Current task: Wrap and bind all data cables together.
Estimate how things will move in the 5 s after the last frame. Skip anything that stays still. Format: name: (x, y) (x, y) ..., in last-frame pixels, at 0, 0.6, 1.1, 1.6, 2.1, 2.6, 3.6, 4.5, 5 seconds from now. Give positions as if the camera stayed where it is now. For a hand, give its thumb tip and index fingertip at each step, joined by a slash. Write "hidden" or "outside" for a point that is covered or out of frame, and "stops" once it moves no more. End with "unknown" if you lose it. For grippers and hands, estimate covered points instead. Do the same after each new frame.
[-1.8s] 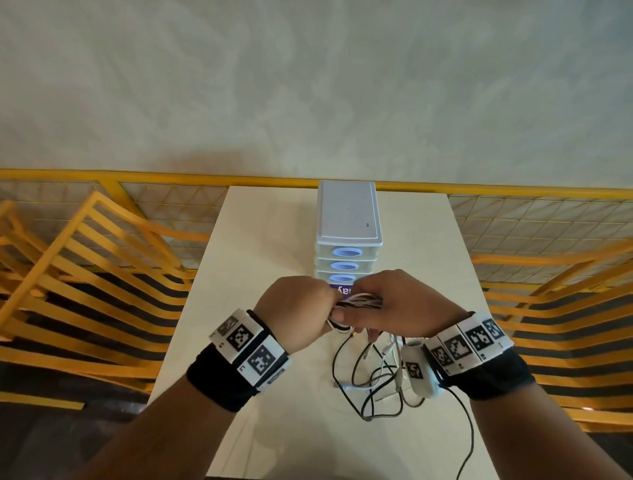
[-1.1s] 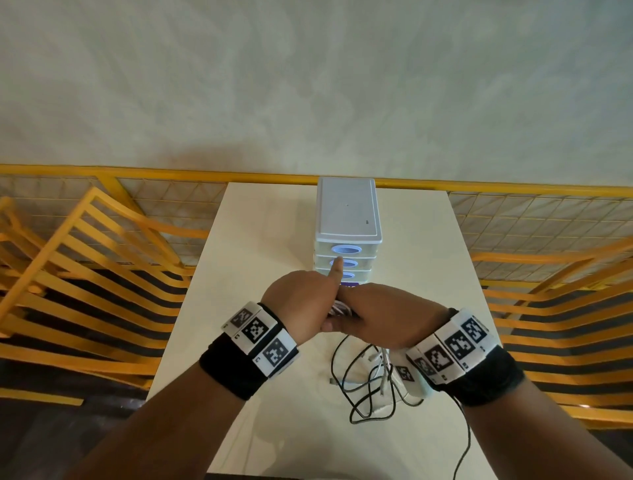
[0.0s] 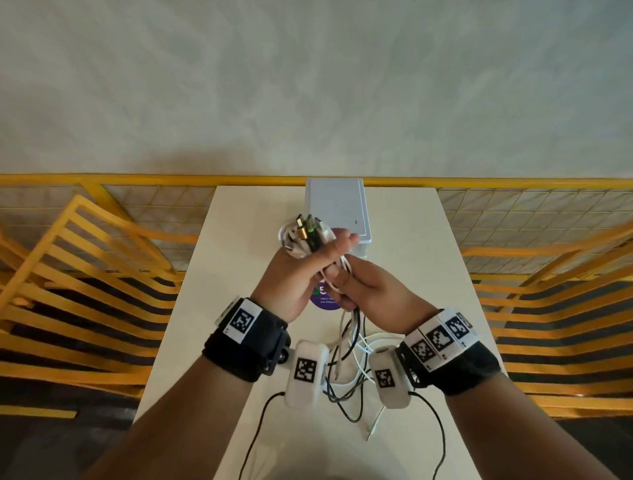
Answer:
bundle of black and white data cables: (318, 252) (282, 260) (251, 241) (319, 296) (333, 316) (340, 327) (324, 311) (326, 329) (332, 298)
left hand: (353, 244)/(356, 239) (295, 217)/(297, 248) (278, 207)/(271, 238) (315, 301)/(316, 294) (323, 315)/(329, 287) (303, 324)/(314, 325) (312, 306)/(338, 239) (321, 330)/(345, 256) (338, 337)/(338, 232)
right hand: (331, 265)/(337, 287) (318, 305)/(341, 324) (325, 311)/(342, 327) (329, 302)/(337, 323) (334, 286)/(356, 320) (327, 304)/(335, 330) (316, 317)/(319, 319) (312, 342)/(312, 339) (322, 310)/(323, 315)

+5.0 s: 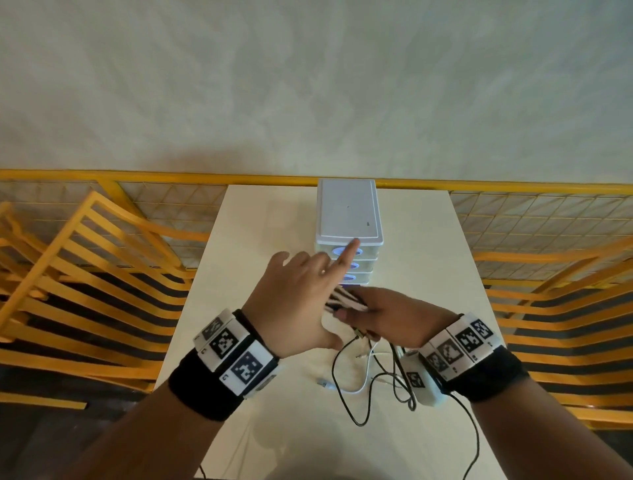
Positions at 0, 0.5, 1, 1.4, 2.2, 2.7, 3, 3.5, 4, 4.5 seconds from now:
bundle of black and white data cables: (345, 300) (326, 266) (282, 248) (272, 251) (328, 308) (339, 327) (345, 332) (340, 325) (353, 272) (336, 271)
left hand: (351, 339)/(353, 234) (363, 255)/(365, 243) (304, 213)/(299, 247) (302, 227)/(290, 261) (333, 319)/(306, 306) (324, 308)/(314, 320) (324, 324)/(320, 330) (330, 335)/(319, 326) (322, 277)/(308, 265) (367, 262)/(365, 278)
right hand: (335, 312)/(335, 317) (325, 284)/(331, 296) (330, 292)/(337, 317) (346, 315)/(367, 337) (346, 301)/(354, 328) (325, 311)/(339, 332) (332, 350)/(341, 353) (332, 339)/(346, 346) (357, 300)/(366, 311) (331, 309)/(338, 318)

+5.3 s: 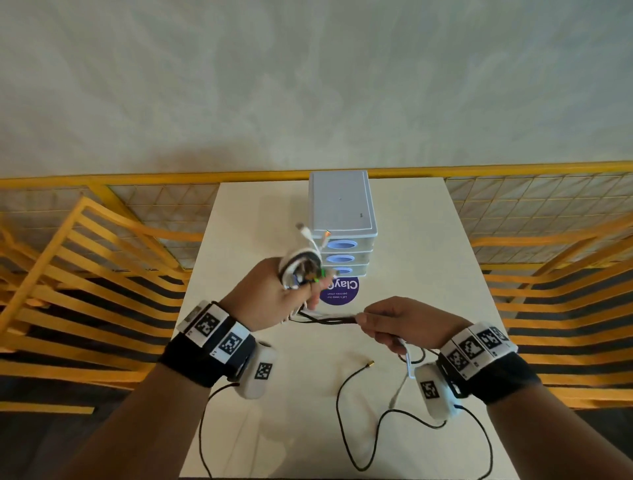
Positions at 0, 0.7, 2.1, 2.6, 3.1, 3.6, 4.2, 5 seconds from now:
bundle of black and white data cables: (302, 272) (342, 321) (337, 323) (338, 322) (341, 267) (312, 273) (288, 276) (327, 319)
left hand: (328, 278)/(312, 303) (329, 322)/(331, 317) (325, 324)/(337, 285) (338, 329)/(362, 268) (343, 303)/(336, 282) (347, 270)/(351, 279) (316, 281)/(312, 300) (311, 318)/(298, 322)
right hand: (356, 316)/(376, 336) (356, 307)/(368, 329) (324, 345)/(326, 336) (338, 338)/(330, 340) (341, 303)/(342, 303) (313, 321)/(320, 324) (337, 321)/(360, 337) (343, 309)/(351, 322)

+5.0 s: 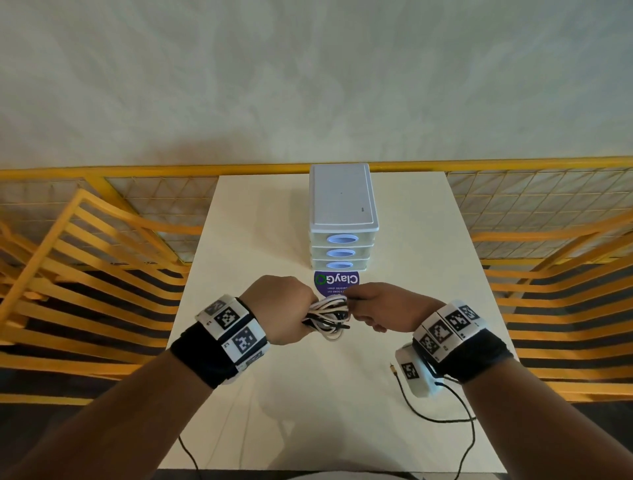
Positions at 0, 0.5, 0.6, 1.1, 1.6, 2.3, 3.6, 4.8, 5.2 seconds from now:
bundle of black and white data cables: (328, 314) (336, 316) (336, 318) (330, 324) (336, 272) (305, 257) (319, 294) (338, 314) (337, 316)
left hand: (312, 313)/(299, 317) (318, 313)/(305, 313) (319, 319)/(302, 317) (315, 333)/(304, 324) (314, 295)/(285, 262) (335, 243)/(337, 258) (312, 301)/(311, 303) (333, 326)/(318, 322) (339, 331)/(314, 308)
right hand: (345, 304)/(353, 317) (316, 327)/(332, 332) (316, 335)/(331, 337) (328, 334)/(338, 328) (346, 293)/(362, 301) (318, 289)/(326, 300) (353, 295)/(358, 315) (329, 339)/(339, 344) (338, 335)/(344, 338)

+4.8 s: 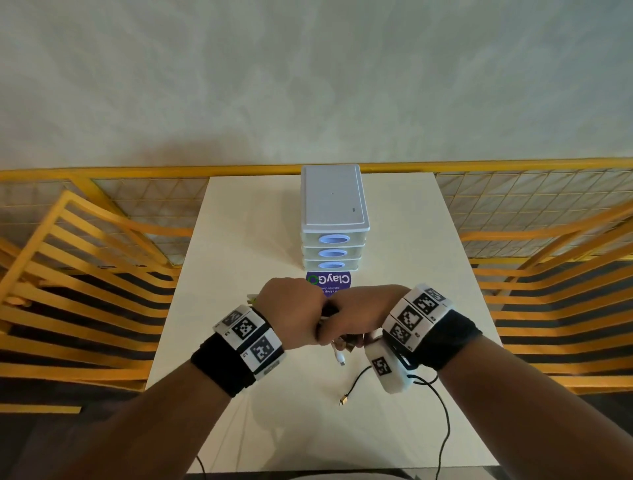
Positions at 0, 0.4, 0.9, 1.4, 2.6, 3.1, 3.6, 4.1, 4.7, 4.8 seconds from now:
bundle of black and white data cables: (330, 313) (329, 315) (335, 265) (302, 272) (324, 300) (325, 302) (317, 289) (336, 279) (323, 289) (320, 285)
left hand: (325, 325)/(311, 321) (331, 330)/(306, 308) (338, 303)/(330, 323) (327, 256)/(330, 277) (316, 300)/(294, 306) (310, 305)/(302, 310) (307, 299)/(302, 296) (327, 294)/(320, 305) (326, 307)/(332, 313) (320, 303)/(326, 301)
right hand: (322, 337)/(331, 343) (330, 334)/(336, 337) (342, 294)/(348, 296) (306, 307)/(311, 316) (359, 286)/(373, 310) (362, 280)/(377, 306) (330, 287)/(337, 298) (322, 284)/(329, 291) (326, 285)/(344, 295) (340, 270)/(365, 292)

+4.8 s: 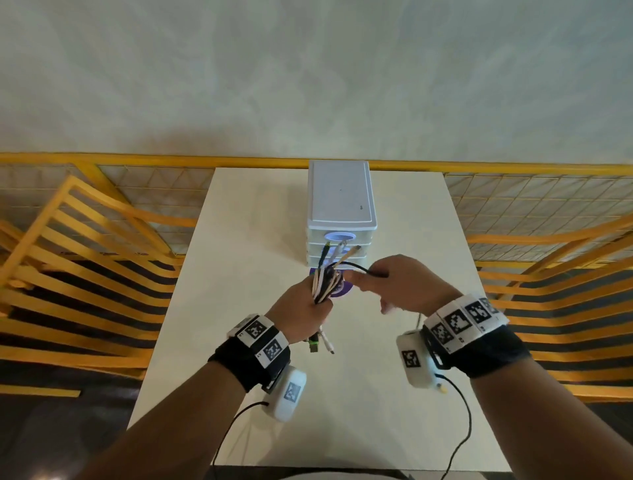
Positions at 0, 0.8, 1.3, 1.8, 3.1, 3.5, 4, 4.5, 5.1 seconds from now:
bundle of black and white data cables: (325, 283) (309, 273) (312, 269) (318, 262) (351, 308) (338, 302) (316, 287) (320, 285) (307, 291)
left hand: (324, 302)/(331, 300) (321, 265)/(324, 271) (324, 270)/(325, 258) (334, 234)/(336, 258) (344, 316)/(344, 320) (332, 314)/(330, 308) (341, 296)/(333, 300) (344, 269)/(341, 285) (320, 264)/(318, 280)
right hand: (347, 269)/(371, 292) (328, 289)/(329, 318) (332, 279)/(339, 310) (329, 284)/(337, 313) (391, 281)/(378, 293) (388, 258)/(382, 258) (331, 308)/(326, 323) (332, 302)/(345, 331) (347, 323)/(350, 338)

